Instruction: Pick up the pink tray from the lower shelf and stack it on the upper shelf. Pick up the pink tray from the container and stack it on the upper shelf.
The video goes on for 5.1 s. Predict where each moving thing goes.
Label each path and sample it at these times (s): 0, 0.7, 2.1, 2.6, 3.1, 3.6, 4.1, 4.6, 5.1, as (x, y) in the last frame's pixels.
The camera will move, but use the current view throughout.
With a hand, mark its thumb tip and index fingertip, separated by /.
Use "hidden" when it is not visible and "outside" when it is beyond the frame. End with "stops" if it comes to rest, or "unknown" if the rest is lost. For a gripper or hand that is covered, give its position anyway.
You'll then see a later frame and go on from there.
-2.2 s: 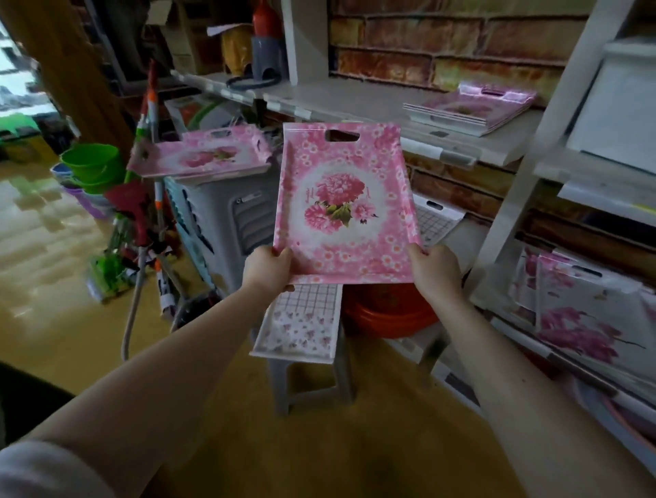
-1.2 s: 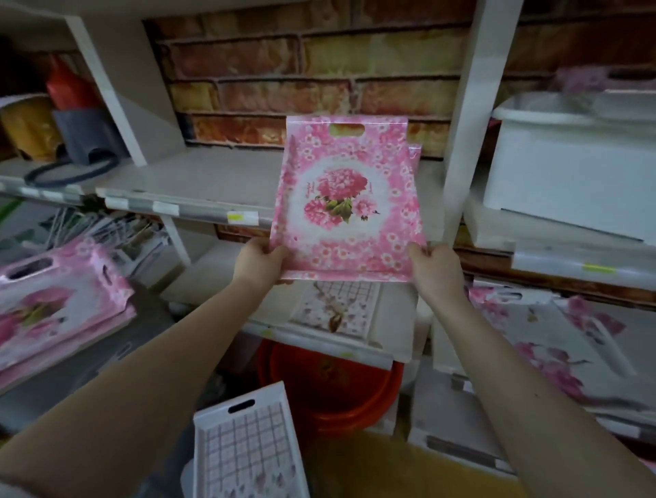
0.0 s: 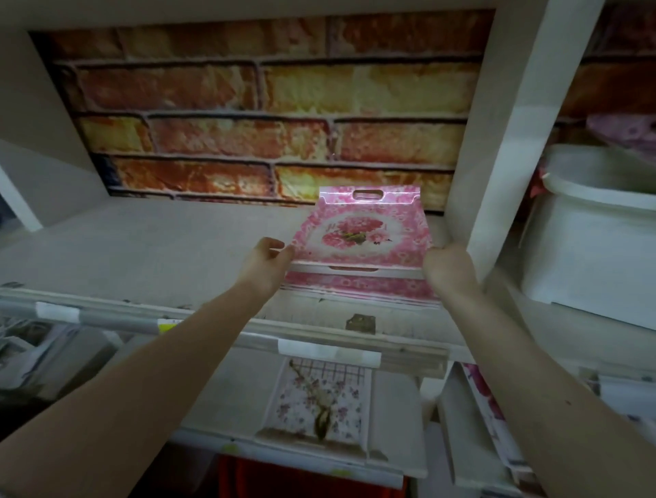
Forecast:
small pink peony tray: (359, 233) (362, 243) stops
large pink peony tray: (627, 133) (627, 133) (627, 133) (627, 133) (627, 133) (623, 157) (592, 162) stops
left hand: (291, 242)/(283, 242) (294, 262)/(286, 261) (363, 387)/(359, 367) outside outside outside outside outside outside
right hand: (437, 251)/(429, 263) (428, 270)/(435, 288) (548, 406)/(561, 344) outside outside outside outside outside outside

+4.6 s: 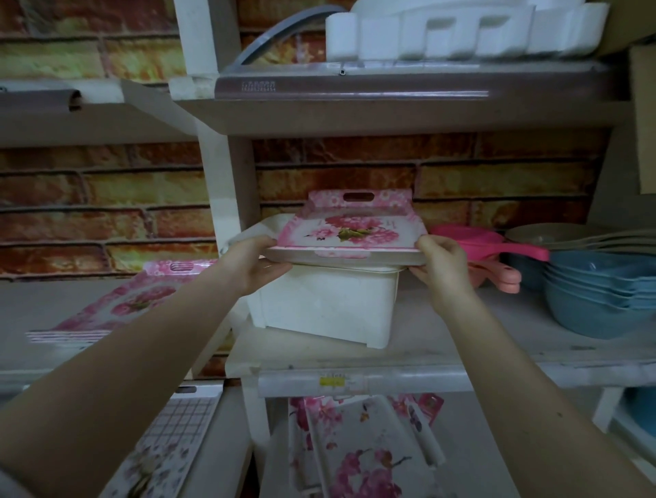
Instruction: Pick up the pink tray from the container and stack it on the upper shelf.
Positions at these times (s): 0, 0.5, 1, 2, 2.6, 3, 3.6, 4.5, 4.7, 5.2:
large pink peony tray: (351, 229) (352, 230) (350, 231) (336, 254) (229, 288) (148, 338) outside outside outside outside
left hand: (280, 245)/(281, 246) (275, 262)/(272, 252) (276, 273)/(273, 271) (153, 347)/(168, 344) outside outside outside outside outside outside
right hand: (412, 239)/(412, 238) (417, 250)/(424, 247) (425, 268)/(424, 266) (367, 372)/(370, 384) outside outside outside outside outside outside

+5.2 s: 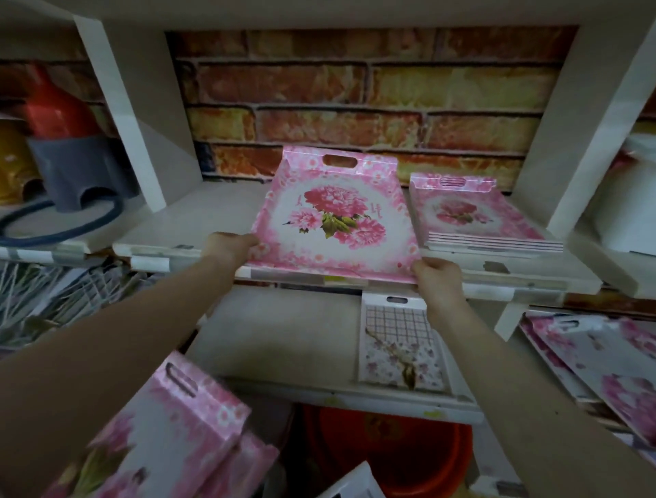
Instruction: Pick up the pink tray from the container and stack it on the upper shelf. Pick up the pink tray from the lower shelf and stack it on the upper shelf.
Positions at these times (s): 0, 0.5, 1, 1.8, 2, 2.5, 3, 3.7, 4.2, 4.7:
left hand: (258, 239)/(249, 248) (267, 216)/(252, 226) (278, 218)/(270, 228) (291, 218)/(294, 225) (292, 222)/(293, 228) (334, 244)/(336, 247) (647, 454)/(624, 439) outside outside outside
right hand: (410, 268)/(403, 274) (387, 244)/(380, 245) (390, 237)/(388, 244) (393, 233)/(385, 243) (386, 235)/(375, 246) (428, 252)/(413, 246) outside outside outside outside

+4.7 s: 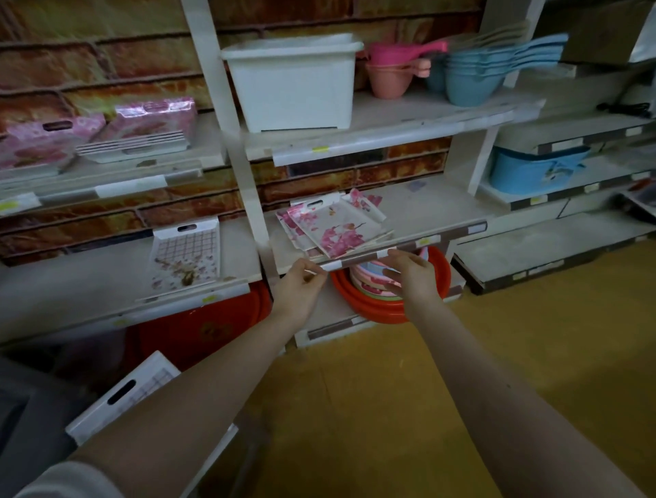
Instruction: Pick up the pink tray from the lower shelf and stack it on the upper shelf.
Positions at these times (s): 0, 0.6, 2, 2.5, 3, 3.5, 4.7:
white tray with pink orchids: (338, 226) (338, 226) (341, 230) (342, 231) (347, 235) (355, 247) (327, 268)
left hand: (321, 271)/(324, 274) (335, 228)/(335, 231) (338, 254)/(342, 256) (328, 250)/(333, 250) (322, 251)/(326, 248) (319, 258)/(321, 259) (302, 300)/(290, 320)
right hand: (392, 258)/(388, 255) (392, 217)/(389, 220) (390, 233)/(386, 231) (399, 222)/(394, 234) (395, 235)/(401, 244) (400, 247)/(405, 255) (400, 259)/(406, 267)

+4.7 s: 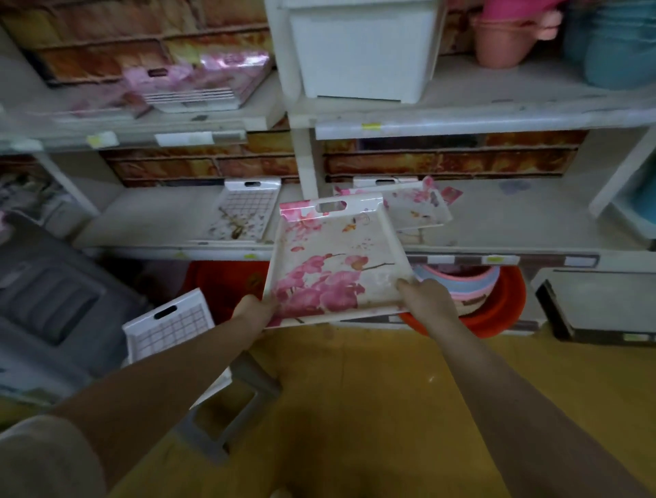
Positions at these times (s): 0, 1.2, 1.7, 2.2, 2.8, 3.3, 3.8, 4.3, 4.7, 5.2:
white tray with pink orchids: (336, 262) (56, 214) (43, 136) (34, 106) (36, 76) (63, 79) (96, 87) (103, 89) (101, 87) (110, 93)
left hand: (279, 293)/(267, 308) outside outside outside outside outside (6, 86)/(24, 97) (20, 85)/(20, 88) (31, 94)/(25, 95) (42, 107)/(44, 110)
right hand: (399, 282)/(404, 294) (98, 260)/(92, 285) (107, 174)/(105, 189) (85, 142)/(86, 156) (55, 108)/(46, 119) (68, 89)/(71, 90) (91, 83)/(92, 90) (100, 80)/(105, 88) (76, 77)/(95, 82) (90, 97)/(112, 101)

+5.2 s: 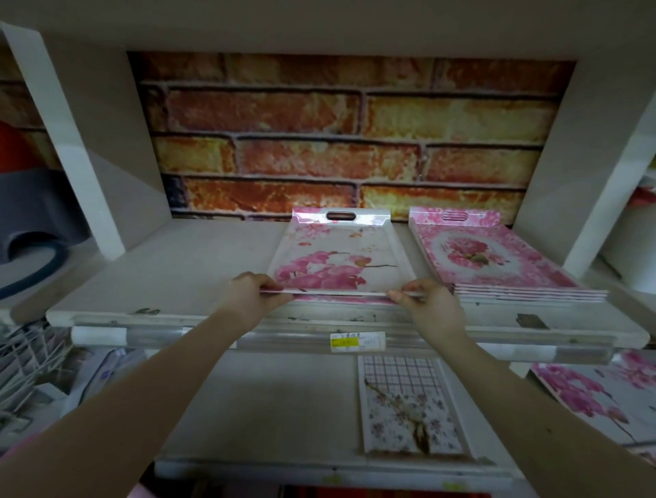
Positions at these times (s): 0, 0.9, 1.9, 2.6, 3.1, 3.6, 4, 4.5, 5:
left hand: (291, 292)/(278, 290) (295, 305)/(287, 289) outside outside outside outside outside outside (613, 454)/(598, 451)
right hand: (388, 287)/(402, 289) (422, 304)/(422, 290) outside unknown

